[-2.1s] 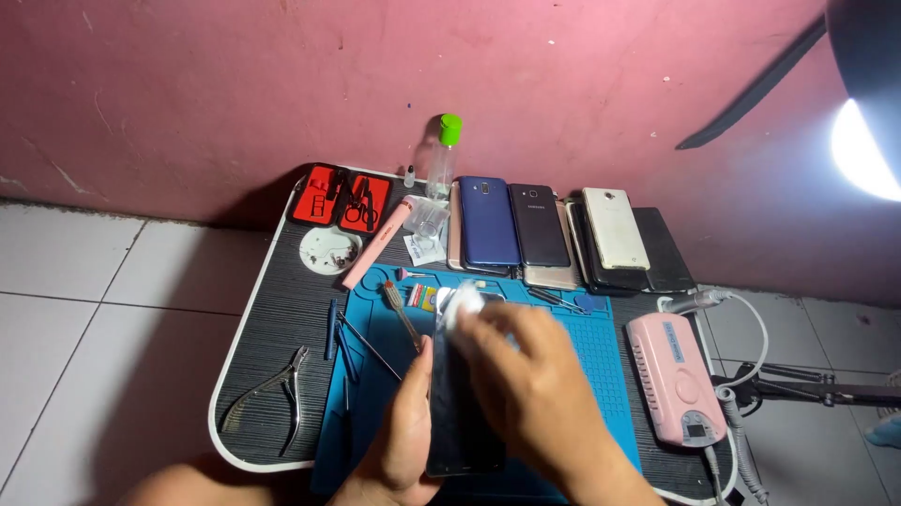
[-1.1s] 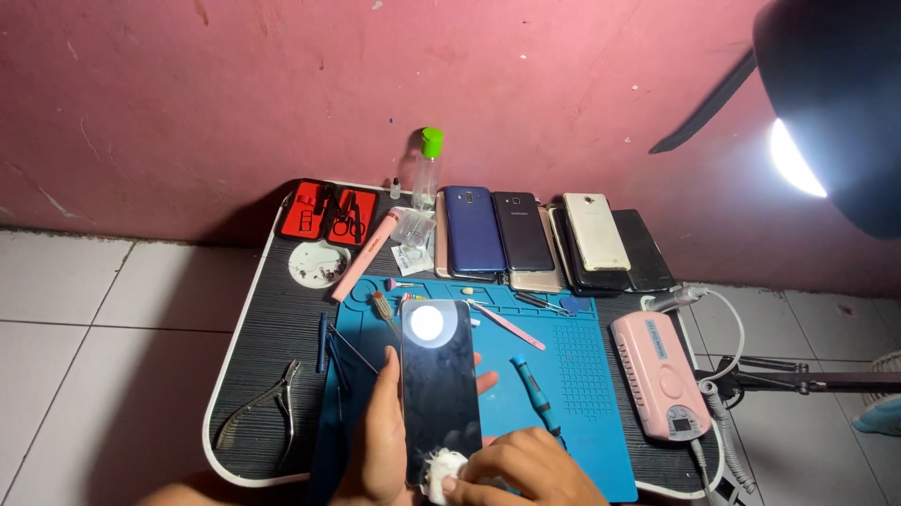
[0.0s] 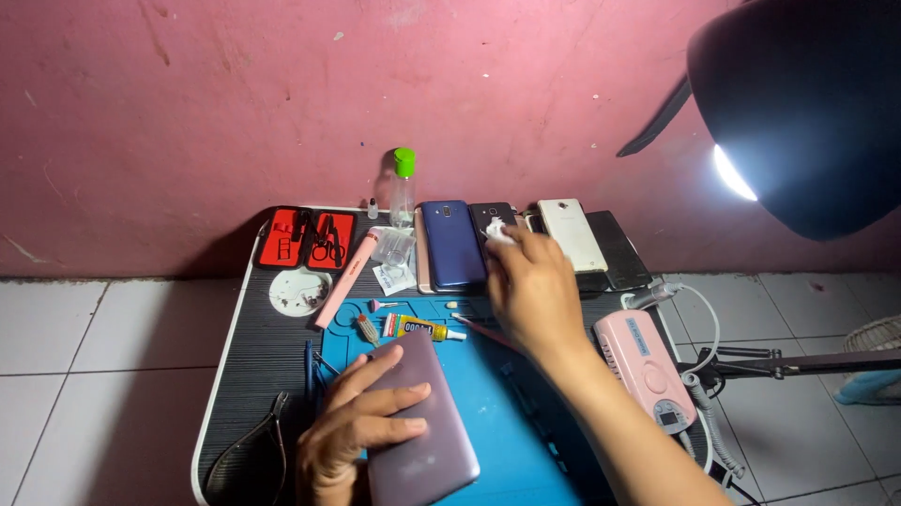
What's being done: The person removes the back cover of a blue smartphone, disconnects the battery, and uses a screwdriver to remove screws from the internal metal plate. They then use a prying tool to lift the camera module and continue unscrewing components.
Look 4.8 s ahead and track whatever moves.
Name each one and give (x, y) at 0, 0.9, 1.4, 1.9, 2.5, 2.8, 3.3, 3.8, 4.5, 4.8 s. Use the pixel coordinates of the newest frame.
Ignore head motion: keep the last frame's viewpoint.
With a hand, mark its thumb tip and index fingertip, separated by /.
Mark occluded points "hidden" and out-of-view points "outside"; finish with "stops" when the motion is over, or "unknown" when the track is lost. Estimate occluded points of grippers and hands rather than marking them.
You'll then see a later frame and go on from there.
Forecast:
lilac smartphone: (415, 422) (566, 419) (546, 395) (517, 331) (461, 242) (460, 241) (452, 237) (445, 248) stops
crumpled white tissue: (500, 232) (518, 244) stops
blue smartphone: (452, 243) (459, 236) (459, 232) (369, 325) (384, 384) (393, 398) (388, 410) (414, 415) (504, 449) (528, 413)
blue phone back cover: (452, 243) (459, 236) (459, 232) (369, 325) (384, 384) (393, 398) (388, 410) (414, 415) (504, 449) (528, 413)
left hand: (422, 453)/(419, 431) (481, 263)/(432, 234) (465, 239)/(443, 235) (382, 349)/(375, 309) (388, 409)/(382, 353) (393, 423)/(396, 362) (355, 417)/(390, 379) (367, 409)/(438, 387) (459, 454)/(536, 420) (490, 407)/(561, 385)
right hand: (498, 272)/(494, 253) (598, 421)/(583, 405) (573, 388)/(563, 371) (532, 340)/(529, 307) (467, 246)/(485, 225) (461, 244)/(479, 221) (424, 270)/(470, 242) (467, 327)/(491, 309) (552, 493)/(563, 448) (553, 445)/(556, 429)

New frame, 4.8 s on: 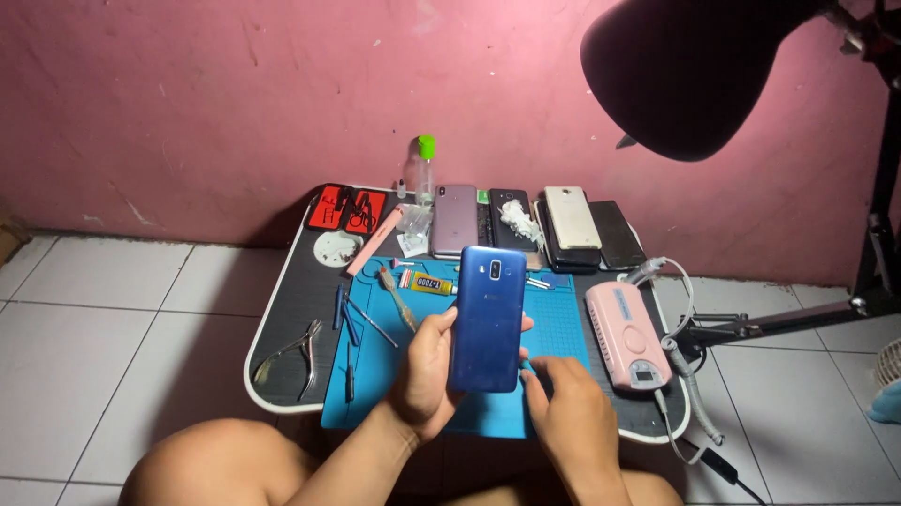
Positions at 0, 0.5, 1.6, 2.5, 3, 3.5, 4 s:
blue smartphone: (489, 319) (455, 291) (480, 310) (436, 318) (459, 316) (445, 321) (440, 324)
blue phone back cover: (489, 319) (455, 291) hidden hidden (459, 316) (445, 321) (440, 324)
left hand: (455, 304)/(518, 302) (421, 280)/(481, 273) (461, 308)/(427, 254) (412, 281)/(458, 260) (413, 277)/(462, 269) (427, 289)/(476, 289) (445, 302)/(478, 292)
right hand: (527, 377)/(532, 368) (527, 338)/(528, 336) (490, 344)/(470, 326) (431, 389)/(451, 380) (497, 362)/(502, 347) (489, 314)/(482, 302) (492, 304)/(477, 301)

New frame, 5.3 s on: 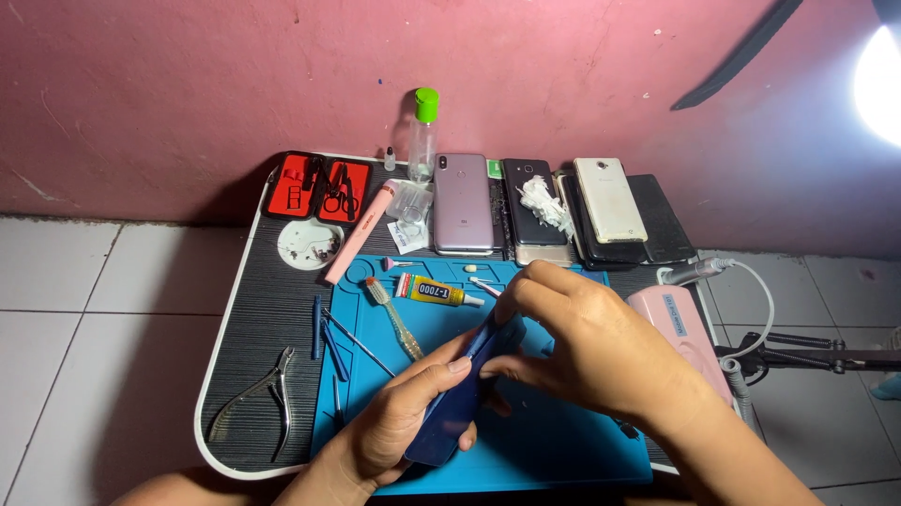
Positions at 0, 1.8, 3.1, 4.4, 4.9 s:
blue smartphone: (465, 391) (475, 365) (454, 354) (480, 391) (488, 396)
blue phone back cover: (465, 391) (474, 365) (455, 355) (481, 392) (503, 401)
left hand: (466, 358)/(508, 329) (442, 375)/(427, 358) (424, 359)/(464, 292) (460, 336)/(526, 338) (467, 337)/(513, 329)
right hand: (486, 368)/(504, 322) (420, 477)/(423, 413) (491, 407)/(475, 390) (505, 339)/(534, 311) (516, 335)/(545, 309)

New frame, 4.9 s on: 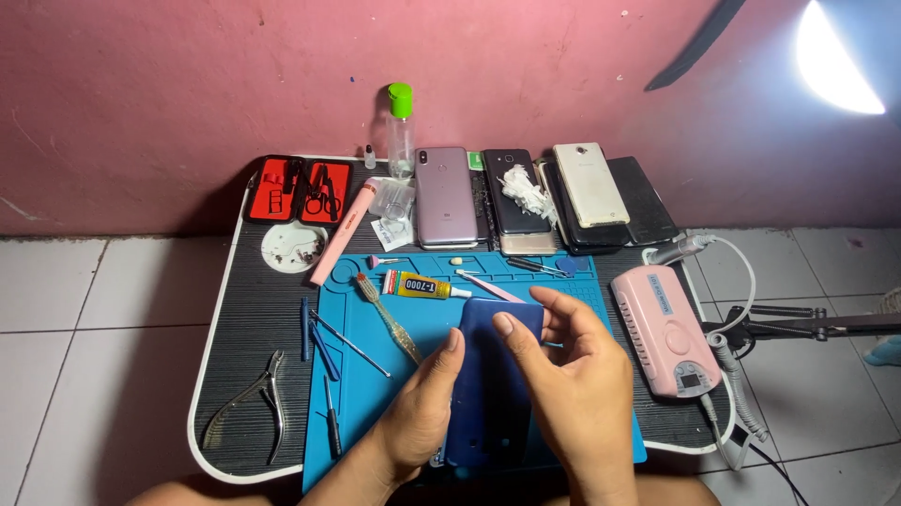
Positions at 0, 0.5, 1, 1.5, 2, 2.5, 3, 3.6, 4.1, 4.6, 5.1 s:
blue smartphone: (479, 382) (455, 361) (409, 332) (402, 333) (342, 311) (384, 336) (366, 324) (365, 320) (420, 339) (442, 349) (441, 355)
blue phone back cover: (493, 387) (514, 385) (546, 388) (486, 389) stops
teal screwdriver: (545, 356) (545, 356) (545, 356) (545, 356) (559, 369) (482, 388) (435, 415) (545, 375) (545, 375) (553, 372) (562, 368)
left hand: (454, 326)/(501, 316) (429, 307)/(482, 308) (358, 289)/(432, 272) (347, 290)/(423, 268) (272, 271)/(358, 232) (293, 290)/(415, 267) (265, 283)/(385, 252) (265, 285)/(397, 253) (330, 300)/(451, 279) (377, 300)/(476, 297) (374, 303)/(472, 298)
right hand: (502, 321)/(531, 293) (543, 321)/(542, 302) (617, 424)/(613, 410) (555, 434)/(543, 406) (589, 391)/(587, 366) (470, 409)/(497, 379) (433, 418)/(444, 396) (562, 401)/(563, 366) (562, 396)/(562, 362) (561, 390)/(566, 356) (593, 377)/(589, 348)

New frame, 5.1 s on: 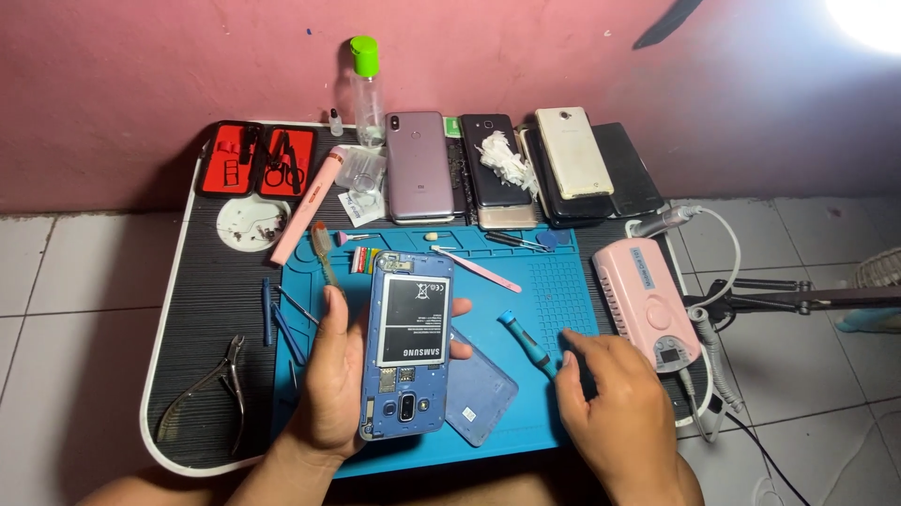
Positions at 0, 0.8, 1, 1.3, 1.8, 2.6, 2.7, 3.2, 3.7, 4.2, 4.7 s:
blue smartphone: (407, 344) (394, 346) (390, 343) (393, 343) (397, 346) (409, 346) (416, 359) (431, 394) (440, 393) (460, 432) (428, 384)
thin metal spudger: (298, 306) (298, 306) (298, 306) (298, 306) (298, 306) (298, 306) (298, 306) (298, 306) (298, 306) (313, 355) (278, 336)
left hand: (331, 291)/(441, 282) (306, 295)/(429, 281) (302, 293)/(425, 281) (304, 297)/(429, 281) (306, 296)/(430, 279) (320, 296)/(446, 290) (331, 300)/(451, 306) (348, 313)/(429, 287) (363, 326)/(471, 330) (387, 342)/(489, 365) (347, 333)/(460, 310)
right hand: (569, 360)/(566, 331) (567, 303)/(572, 301) (593, 305)/(577, 278) (581, 313)/(567, 285) (555, 323)/(553, 319) (449, 247)/(454, 244) (342, 230)/(348, 221) (274, 207)/(272, 206) (273, 243)/(275, 224) (310, 319)/(321, 316) (407, 243)/(419, 247)

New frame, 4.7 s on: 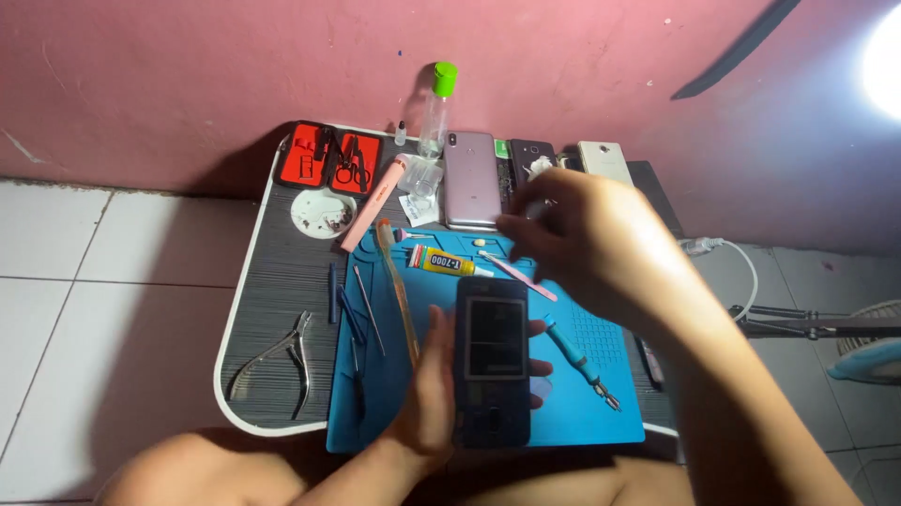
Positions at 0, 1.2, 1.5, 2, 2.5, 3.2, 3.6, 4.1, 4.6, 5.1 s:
blue smartphone: (493, 361) (483, 345) (485, 342) (490, 364) (283, 261) (205, 262) (382, 289) (481, 305) (483, 292) (490, 297)
blue plastic pry tool: (351, 315) (351, 315) (351, 315) (351, 315) (351, 315) (343, 299) (503, 323) (564, 352) (545, 352) (534, 351)
left hand: (429, 308)/(520, 301) (453, 295)/(502, 284) (455, 297)/(512, 295) (403, 260)/(522, 312) (151, 228)/(256, 181) (56, 255)/(173, 185) (310, 256)/(393, 208) (443, 269)/(490, 246) (447, 264)/(495, 245) (452, 266)/(509, 252)
right hand: (492, 234)/(498, 240) (505, 336)/(516, 338) (536, 333)/(536, 324) (554, 329)/(541, 339) (432, 322)/(413, 321) (345, 316)/(369, 324) (507, 341)/(507, 332) (560, 368)/(563, 346) (552, 358)/(537, 347) (536, 359)/(527, 352)

